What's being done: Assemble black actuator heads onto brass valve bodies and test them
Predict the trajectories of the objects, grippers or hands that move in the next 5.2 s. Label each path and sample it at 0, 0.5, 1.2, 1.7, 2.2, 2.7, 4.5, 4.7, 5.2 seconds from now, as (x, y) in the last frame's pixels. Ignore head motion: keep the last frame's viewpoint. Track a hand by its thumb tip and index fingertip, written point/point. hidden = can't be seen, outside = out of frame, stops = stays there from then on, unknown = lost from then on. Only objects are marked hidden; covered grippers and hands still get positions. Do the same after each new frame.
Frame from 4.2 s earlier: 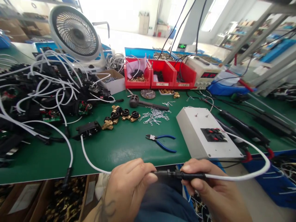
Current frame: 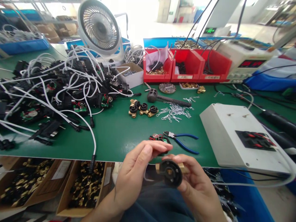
black actuator head with white cable: (159, 139) (162, 143) (161, 139) (168, 146) (170, 139) (169, 144) (175, 153) (178, 155) (156, 137)
brass valve body with black collar: (170, 171) (177, 172) (166, 175) (177, 172) (173, 162) (179, 167) (184, 181) (187, 183) (163, 151)
left hand: (149, 145)/(167, 151) (166, 149)/(163, 133) (152, 147)/(154, 123) (167, 161)/(173, 138) (181, 175)/(165, 131) (176, 172)/(164, 138) (179, 182)/(168, 148) (182, 182)/(171, 149) (163, 158)/(153, 134)
right hand: (177, 182)/(175, 160) (188, 187)/(178, 157) (175, 172)/(162, 159) (185, 169)/(174, 156) (182, 161)/(173, 149) (200, 149)/(182, 138) (222, 118)/(201, 112) (204, 148)/(178, 140) (171, 119)/(173, 119)

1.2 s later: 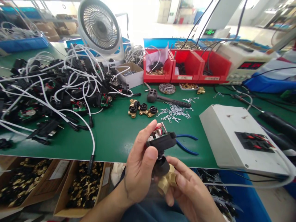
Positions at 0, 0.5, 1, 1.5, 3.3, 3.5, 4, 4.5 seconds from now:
black actuator head with white cable: (161, 140) (168, 147) (169, 140) (169, 144) (175, 154) (178, 156) (156, 138) (160, 140)
brass valve body with black collar: (166, 176) (178, 174) (173, 164) (178, 169) (175, 181) (180, 183) (160, 151) (160, 152)
left hand: (151, 148)/(154, 124) (166, 162)/(173, 139) (180, 176)/(165, 131) (175, 173)/(164, 138) (178, 183)/(167, 148) (182, 183)/(170, 150) (162, 159)/(152, 135) (165, 163)/(157, 135)
right hand: (175, 174)/(162, 160) (185, 170)/(173, 157) (182, 162)/(173, 150) (200, 150)/(182, 139) (222, 119)/(202, 113) (204, 149)/(178, 141) (171, 119)/(173, 120) (175, 126)/(172, 122)

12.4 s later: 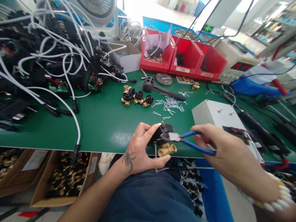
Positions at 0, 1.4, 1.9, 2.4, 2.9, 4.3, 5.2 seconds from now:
brass valve body with black collar: (166, 149) (168, 148) (169, 148) (170, 148) (170, 151) (172, 152) (172, 150)
blue-handled cutting pliers: (189, 139) (190, 144) (265, 135) (207, 141) (190, 144) hidden (236, 144)
left hand: (167, 154)/(162, 124) (167, 153)/(160, 141) (168, 154)/(160, 142) (168, 154)/(159, 142) stops
right hand: (195, 137)/(188, 135) (206, 138)/(198, 136) (225, 126)/(226, 124) (213, 134)/(205, 131) (204, 138)/(194, 136) unknown

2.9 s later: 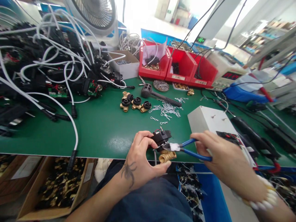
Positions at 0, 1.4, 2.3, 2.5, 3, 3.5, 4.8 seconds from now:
brass valve body with black collar: (167, 155) (169, 156) (169, 154) (169, 155) (169, 153) (169, 154) (171, 161)
blue-handled cutting pliers: (186, 148) hidden (227, 148) (186, 145) (236, 147) hidden hidden
small metal retaining clip: (164, 146) hidden (165, 145) (165, 145) (165, 145) hidden (168, 151)
left hand: (164, 158)/(157, 148) (167, 159)/(157, 149) (166, 158)/(157, 149) (165, 158)/(157, 148) (166, 158)/(157, 148) (166, 158)/(157, 149) (173, 163)/(166, 149)

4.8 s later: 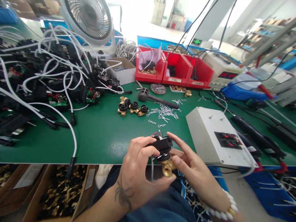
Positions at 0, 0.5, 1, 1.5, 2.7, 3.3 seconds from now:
black actuator head with white cable: (160, 145) (167, 146) (158, 150) (165, 166) (168, 174) (168, 173)
brass valve body with black collar: (167, 166) (171, 169) (165, 176) hidden hidden hidden
small metal retaining clip: (163, 156) (169, 157) hidden hidden hidden hidden
left hand: (169, 168)/(160, 154) (163, 155)/(166, 158) (165, 160)/(158, 139) (174, 188)/(163, 150) (175, 192)/(168, 153) (176, 195)/(165, 153)
right hand: (172, 152)/(168, 131) (173, 152)/(172, 136) (172, 156)/(170, 132) (210, 113)/(209, 116) stops

